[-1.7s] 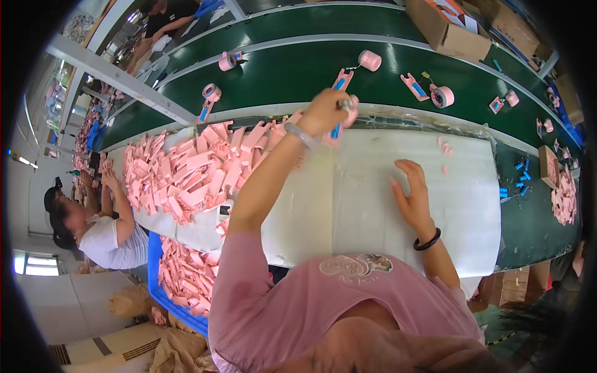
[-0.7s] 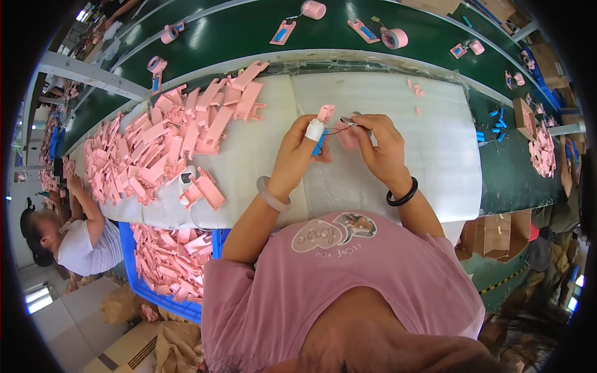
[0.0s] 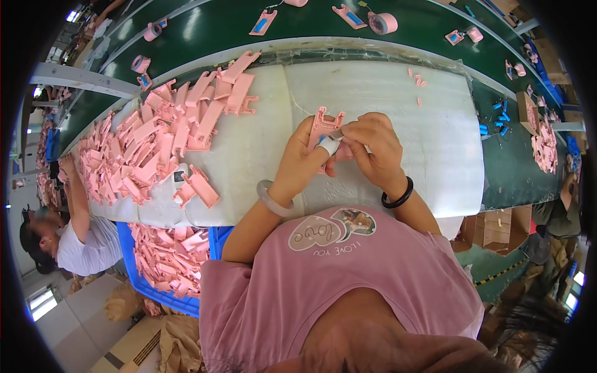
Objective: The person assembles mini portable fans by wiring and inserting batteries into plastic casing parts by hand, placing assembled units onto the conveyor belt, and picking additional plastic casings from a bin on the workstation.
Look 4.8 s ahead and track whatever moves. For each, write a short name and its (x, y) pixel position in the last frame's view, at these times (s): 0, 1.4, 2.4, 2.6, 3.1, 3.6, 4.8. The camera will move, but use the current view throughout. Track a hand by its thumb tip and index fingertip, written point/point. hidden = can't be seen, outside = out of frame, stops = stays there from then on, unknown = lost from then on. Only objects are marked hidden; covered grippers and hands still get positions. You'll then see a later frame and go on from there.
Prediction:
pink mini fan assembly with blue battery: (330, 138) (331, 144) (313, 122) (321, 125) (323, 129) (316, 123) (195, 24)
pink mini fan assembly with blue battery: (280, 12) (280, 12) (280, 12) (280, 12) (213, 31) (377, 73) (397, 110)
left hand: (326, 140)/(335, 126) (333, 147)/(337, 130) (309, 106)/(308, 113) (317, 113)/(313, 121) (322, 123)/(317, 118) (299, 109)/(303, 109) (346, 133)/(353, 95)
right hand: (348, 137)/(347, 129) (344, 146)/(342, 140) (319, 86)/(313, 76) (271, 33)/(261, 22) (246, 15)/(249, 13) (386, 63)/(384, 58) (380, 121)/(381, 111)

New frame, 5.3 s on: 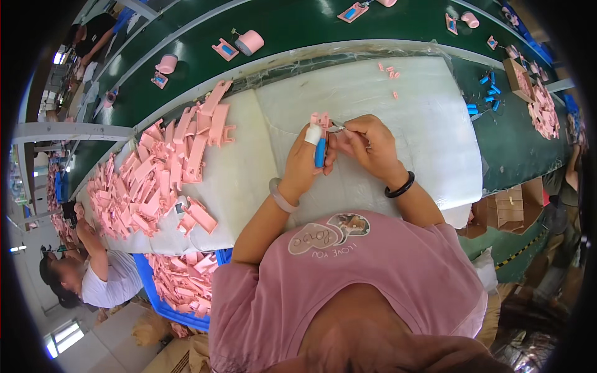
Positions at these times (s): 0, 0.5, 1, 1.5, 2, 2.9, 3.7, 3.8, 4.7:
pink mini fan assembly with blue battery: (328, 143) (327, 144) (326, 141) (324, 142) (325, 140) (322, 138) (313, 136) (305, 135) (283, 132)
pink mini fan assembly with blue battery: (240, 45) (240, 45) (240, 45) (240, 45) (240, 45) (240, 45) (200, 64) (201, 65) (369, 108)
left hand: (320, 130)/(333, 125) (324, 149)/(333, 129) (327, 153)/(334, 132) (326, 149)/(332, 131) (327, 146)/(334, 133) (327, 142)/(329, 135) (321, 138)/(318, 129) (321, 139)/(318, 129) (281, 120)/(283, 113)
right hand: (347, 135)/(348, 127) (341, 143)/(339, 136) (337, 148)/(337, 141) (338, 145)/(336, 141) (340, 145)/(338, 141) (338, 145)/(334, 141) (193, 54)/(208, 50) (190, 61)/(201, 59) (372, 80)/(361, 87)

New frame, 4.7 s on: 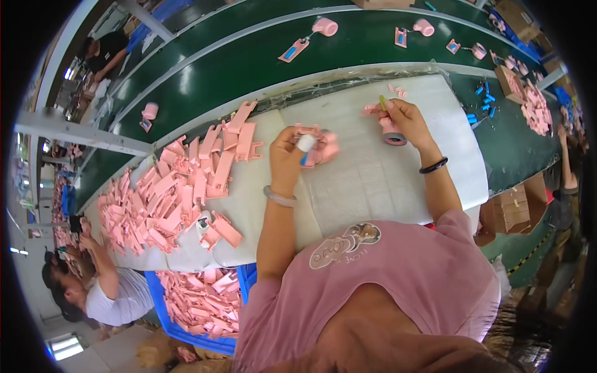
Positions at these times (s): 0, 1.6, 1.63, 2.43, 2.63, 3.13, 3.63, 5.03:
pink mini fan assembly with blue battery: (318, 146) (216, 88) stops
pink mini fan assembly with blue battery: (387, 126) (369, 165) (370, 167) (336, 169) (333, 166) (336, 166) (339, 164) (341, 167)
left hand: (310, 138)/(311, 132) (351, 166)/(363, 143) (349, 169)/(363, 150) (338, 164)/(341, 158) (332, 155)/(335, 151) (331, 164)/(329, 152) (332, 174)/(334, 153) (339, 168)/(343, 155)
right hand: (386, 101)/(376, 109) (369, 173)/(368, 164) (369, 175)/(370, 167) (367, 163)/(365, 159) (357, 145)/(355, 138) (352, 159)/(348, 153) (352, 166)/(349, 161) (348, 167)/(346, 164)

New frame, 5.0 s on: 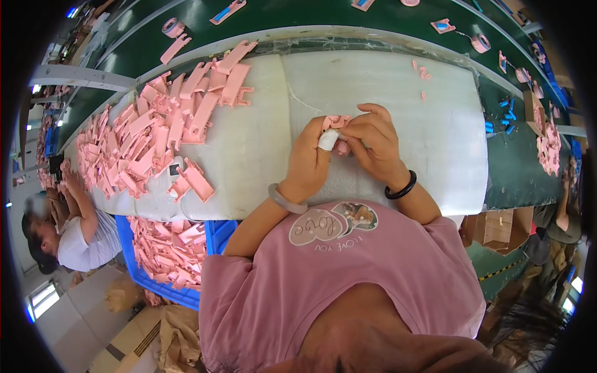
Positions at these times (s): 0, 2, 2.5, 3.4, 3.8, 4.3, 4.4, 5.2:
pink mini fan assembly with blue battery: (338, 133) (216, 18) stops
pink mini fan assembly with blue battery: (229, 11) (184, 18) (337, 119) (299, 132) (289, 159) stops
left hand: (335, 134)/(343, 121) (183, 1)/outside (318, 103)/(334, 84) (310, 133)/(312, 113) (301, 144)/(307, 119) (308, 157)/(314, 132) (308, 158)/(314, 131) (313, 154)/(319, 133)
right hand: (346, 135)/(345, 132) (343, 109)/(336, 115) (345, 113)/(351, 88) (337, 138)/(338, 131) (329, 141)/(329, 136) (322, 150)/(320, 145) stops

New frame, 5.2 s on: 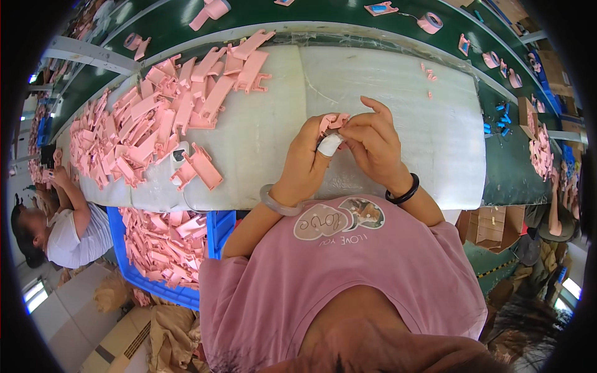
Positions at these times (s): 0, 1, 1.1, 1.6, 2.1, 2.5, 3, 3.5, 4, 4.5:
pink mini fan assembly with blue battery: (334, 129) (250, 6) (242, 1) (209, 1) stops
pink mini fan assembly with blue battery: outside outside outside (296, 12) (324, 104) (323, 115) (327, 117) (330, 118) (334, 116) (338, 118)
left hand: (334, 139)/(341, 119) outside/(247, 3) outside/(236, 1) (276, 18)/outside (319, 77)/(329, 76) (312, 100)/(325, 87) (328, 122)/(331, 94) (323, 125)/(335, 96) (334, 118)/(338, 98) (334, 116)/(342, 103)
right hand: (345, 137)/(344, 133) (315, 10)/outside outside (306, 4)/outside (337, 67)/(331, 56) (346, 100)/(344, 92) (342, 116)/(343, 108) (341, 117)/(344, 109) (344, 119)/(344, 111) (347, 121)/(347, 116)

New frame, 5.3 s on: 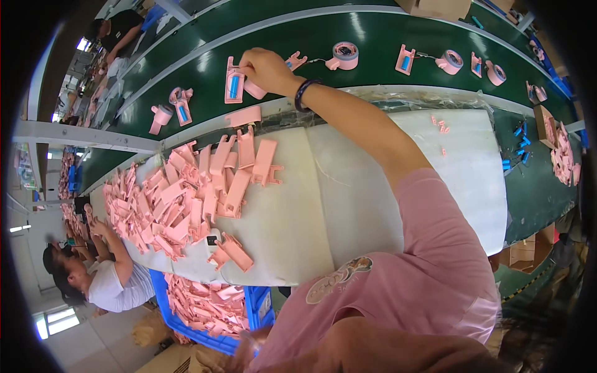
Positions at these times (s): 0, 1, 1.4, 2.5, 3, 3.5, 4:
pink mini fan assembly with blue battery: (243, 85) (158, 192) stops
pink mini fan assembly with blue battery: (322, 59) (289, 65) (286, 64) (315, 217) (311, 231) (323, 239) (324, 235)
left hand: (265, 322)/(267, 324) (285, 340)/(283, 340) (282, 335)/(279, 335) (307, 239)/(270, 207) (314, 211)/(323, 198) (323, 232)/(324, 208) (328, 241)/(330, 214)
right hand: (240, 72)/(244, 69) (281, 60)/(280, 54) (296, 66)/(294, 61) (323, 181)/(313, 174) (353, 198)/(345, 193) (343, 229)/(339, 230) (341, 228)/(335, 232)

